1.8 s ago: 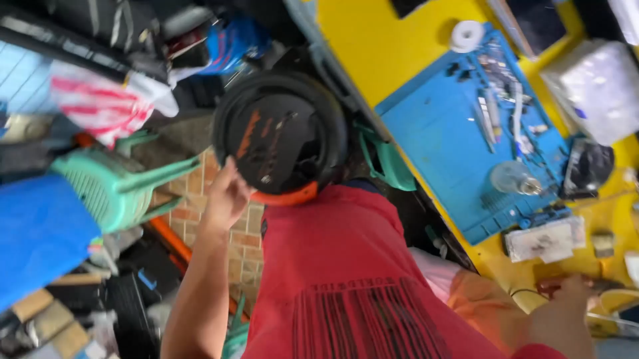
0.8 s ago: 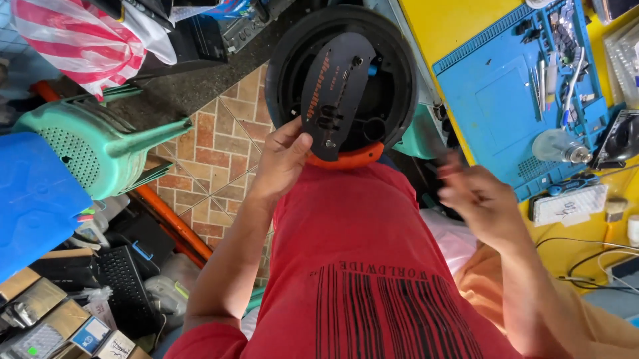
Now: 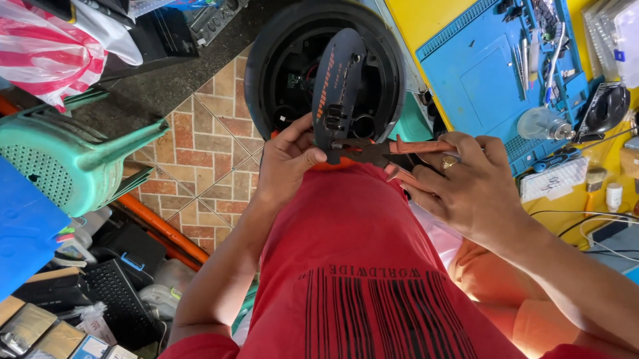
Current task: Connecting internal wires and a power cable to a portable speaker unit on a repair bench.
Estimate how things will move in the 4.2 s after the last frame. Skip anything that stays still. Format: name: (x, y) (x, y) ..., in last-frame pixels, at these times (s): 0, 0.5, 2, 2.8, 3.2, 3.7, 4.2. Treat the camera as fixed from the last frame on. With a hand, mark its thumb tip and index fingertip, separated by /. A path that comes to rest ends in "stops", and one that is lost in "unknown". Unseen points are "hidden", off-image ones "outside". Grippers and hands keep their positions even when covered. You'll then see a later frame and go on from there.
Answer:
black oval control panel with circuit board: (337, 94) (340, 93) (344, 84) stops
orange-handled pliers: (391, 158) (393, 155) (376, 159) stops
left hand: (326, 154)/(319, 112) (329, 153)/(318, 113) (328, 149)/(325, 123) (327, 149)/(322, 123) (328, 148)/(325, 121) (325, 145)/(323, 118) (320, 141)/(318, 115)
right hand: (406, 179)/(419, 174) (403, 179)/(422, 171) (392, 190)/(403, 185) (391, 187)/(399, 188) (389, 190)/(399, 190) (386, 187)/(402, 189) (373, 185)/(379, 171)

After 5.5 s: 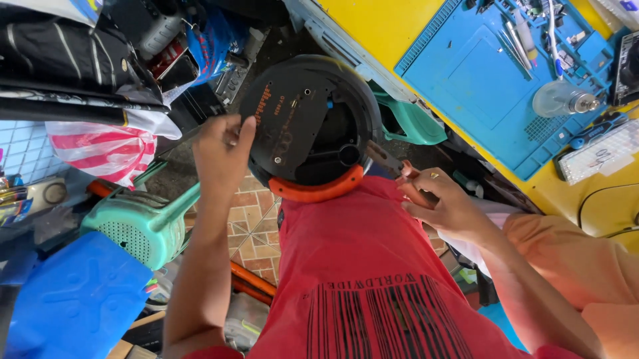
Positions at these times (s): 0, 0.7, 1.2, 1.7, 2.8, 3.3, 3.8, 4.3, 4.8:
black oval control panel with circuit board: (289, 122) (317, 128) (317, 136) (315, 140) stops
orange-handled pliers: (401, 170) (388, 125) (383, 126) (373, 127) (372, 126) (367, 127) (367, 128) (369, 127) (427, 136)
left hand: (253, 120)/(240, 120) (310, 114)/(307, 109) (327, 118)/(336, 96) (320, 127)/(337, 109) (314, 127)/(332, 106) (313, 126)/(331, 109) (312, 126)/(331, 112) (313, 126)/(331, 108) (302, 127)/(308, 112)
right hand: (403, 206)/(407, 199) (388, 159)/(390, 146) (397, 151)/(396, 140) (388, 146)/(401, 142) (378, 150)/(393, 144) (375, 151)/(396, 150) (373, 153)/(385, 150) (378, 158)/(385, 150) (417, 163)/(426, 158)

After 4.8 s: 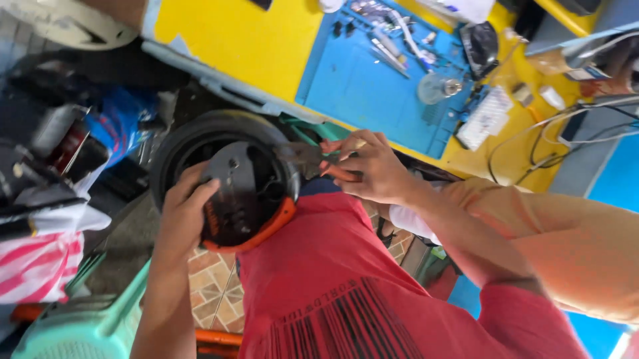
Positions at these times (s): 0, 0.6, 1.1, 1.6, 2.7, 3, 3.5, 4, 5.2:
black oval control panel with circuit board: (230, 191) (210, 195) (195, 207) (232, 208) (201, 169) (187, 180) (188, 177) (193, 187) (195, 188)
orange-handled pliers: (324, 160) (460, 145) (510, 140) (475, 143) stops
left hand: (216, 183)/(218, 166) (170, 191)/(167, 185) (149, 211)/(150, 204) (226, 214)/(239, 216) (233, 198)/(166, 140) (224, 197)/(149, 155) (223, 194)/(154, 151) (228, 195)/(153, 157) (231, 198)/(150, 159)
right hand: (334, 181)/(341, 174) (493, 154)/(501, 151) (498, 154)/(500, 136) (439, 103)/(435, 104) (207, 134)/(216, 148) (226, 154)/(208, 145) (228, 156)/(217, 159) (234, 147)/(225, 147) (218, 170)/(219, 170)

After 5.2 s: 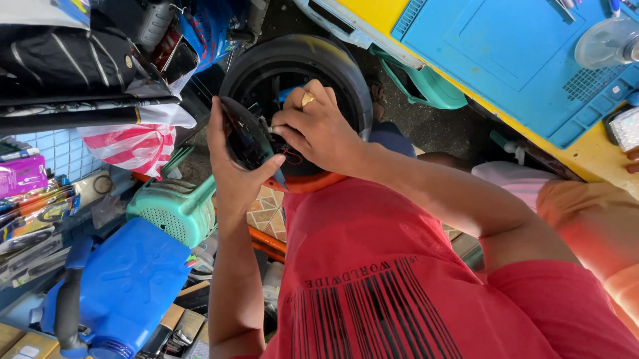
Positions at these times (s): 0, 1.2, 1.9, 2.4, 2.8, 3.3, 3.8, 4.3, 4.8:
black oval control panel with circuit board: (250, 140) (267, 145) (265, 144) (264, 144) (265, 141) (274, 137) (281, 134) (282, 146) (285, 146)
left hand: (284, 156)/(210, 100) (253, 135)/(240, 121) (257, 139)/(244, 136) (253, 139)/(244, 135) (254, 135)/(248, 130) (259, 127)/(255, 131) (258, 122)/(259, 117) (262, 121)/(264, 120) (260, 114)/(262, 114)
right hand: (274, 126)/(276, 125) (285, 120)/(286, 121) (302, 115)/(307, 119) (311, 104)/(318, 117) (306, 112)/(314, 124) (301, 105)/(306, 117) (297, 114)/(296, 102) (303, 103)/(311, 117) (297, 116)/(305, 114)

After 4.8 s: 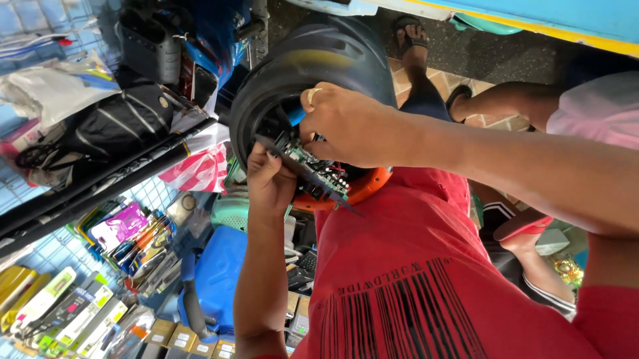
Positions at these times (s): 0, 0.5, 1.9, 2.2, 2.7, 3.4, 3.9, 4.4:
black oval control panel with circuit board: (308, 174) (307, 175) (254, 136) (250, 128) (247, 130) (242, 132) (240, 130) (240, 144)
red and black wire with white connector: hidden hidden (300, 177) (304, 162) (296, 182) (280, 159) hidden hidden
left hand: (273, 151)/(276, 147) (274, 156)/(277, 155) (245, 169)/(246, 159) (240, 163)/(244, 153) (238, 163)/(243, 153) (236, 164)/(242, 152) (231, 165)/(237, 149) (221, 176)/(227, 155)
right hand: (305, 153)/(312, 148) (302, 145)/(313, 147) (337, 204)/(335, 196) (313, 193)/(302, 189) (297, 214)/(295, 208) (281, 183)/(284, 181) (278, 174)/(293, 181) (274, 182)/(289, 182)

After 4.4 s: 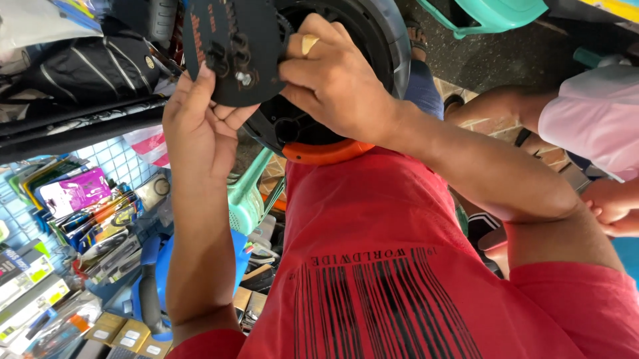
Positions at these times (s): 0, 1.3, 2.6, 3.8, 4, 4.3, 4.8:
black oval control panel with circuit board: (235, 40) (233, 54) (297, 68) (303, 89) (298, 92) (299, 102) (338, 109)
left hand: (206, 72)/(217, 57) (220, 87)/(223, 70) (263, 126)/(271, 116) (315, 185)/(323, 184) (342, 224)/(348, 226) (318, 220)/(325, 219) (265, 164)/(236, 123)
right hand: (270, 80)/(289, 82) (277, 94)/(283, 93) (347, 65)/(354, 55) (342, 87)/(342, 85) (335, 100)/(331, 97) (333, 112)/(331, 108) (363, 120)/(366, 109)

